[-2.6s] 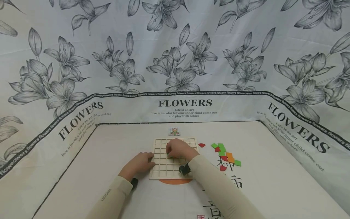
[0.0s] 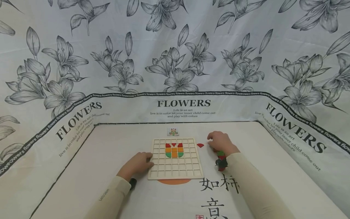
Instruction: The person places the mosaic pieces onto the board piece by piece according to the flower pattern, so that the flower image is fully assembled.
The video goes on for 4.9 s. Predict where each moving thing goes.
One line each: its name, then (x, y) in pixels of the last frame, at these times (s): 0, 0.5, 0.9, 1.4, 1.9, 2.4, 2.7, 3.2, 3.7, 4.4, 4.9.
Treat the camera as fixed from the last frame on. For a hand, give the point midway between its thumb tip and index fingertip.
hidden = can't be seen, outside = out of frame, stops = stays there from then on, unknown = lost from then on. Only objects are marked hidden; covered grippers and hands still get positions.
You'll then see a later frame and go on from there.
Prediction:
green square tile: hidden hidden hidden (207, 142) (199, 144) (189, 150) (184, 152) (180, 156) (177, 161) stops
right hand: (213, 141) (216, 144) (215, 144) (210, 143) (203, 145) (194, 150) (189, 153) (185, 156) (181, 161) stops

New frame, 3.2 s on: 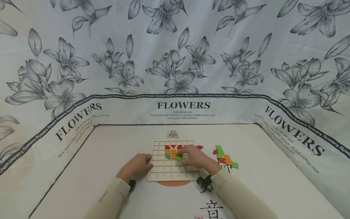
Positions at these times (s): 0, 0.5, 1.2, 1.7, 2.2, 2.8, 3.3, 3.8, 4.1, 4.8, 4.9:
green square tile: (179, 158) (176, 163) stops
right hand: (184, 158) (180, 162) (179, 163) (179, 163) (182, 160) (193, 151) (199, 146) (204, 146) stops

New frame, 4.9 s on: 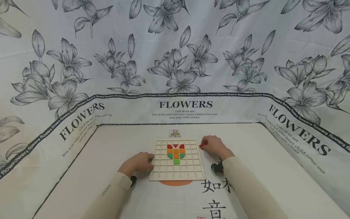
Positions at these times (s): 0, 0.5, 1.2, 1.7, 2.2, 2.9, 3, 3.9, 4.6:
red quarter-circle tile: (201, 146) (200, 147) (191, 152) (186, 157) (184, 161) stops
right hand: (208, 146) (206, 147) (196, 150) (191, 155) (188, 158) (188, 160) (188, 160) (196, 154) (215, 149)

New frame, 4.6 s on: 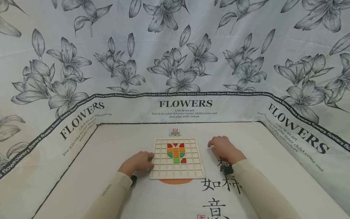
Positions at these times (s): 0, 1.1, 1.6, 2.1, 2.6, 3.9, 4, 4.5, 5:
red quarter-circle tile: hidden (216, 150) (217, 149) (214, 144) (200, 146) (174, 156) (172, 157) (170, 160) (169, 161)
right hand: (215, 148) (221, 151) (221, 151) (217, 147) (203, 147) (178, 153) (177, 154) (174, 157) (173, 158)

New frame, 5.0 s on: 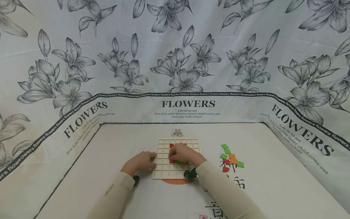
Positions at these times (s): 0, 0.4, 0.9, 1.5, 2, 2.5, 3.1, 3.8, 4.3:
green square tile: (224, 156) (224, 156) (224, 156) (224, 156) hidden hidden (223, 156) (218, 153) (207, 155)
right hand: (175, 158) (176, 159) (178, 157) (192, 153) (210, 152) (225, 154) (228, 157) (223, 155) (210, 155)

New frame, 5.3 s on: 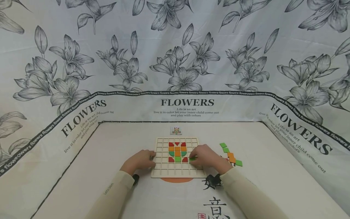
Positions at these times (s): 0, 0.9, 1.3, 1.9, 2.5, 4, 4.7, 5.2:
green square tile: (226, 150) (226, 150) (226, 150) (226, 150) hidden (226, 148) (205, 147) (190, 150)
right hand: (195, 161) (194, 160) (194, 159) (202, 155) (217, 147) (231, 148) (210, 147) (196, 150)

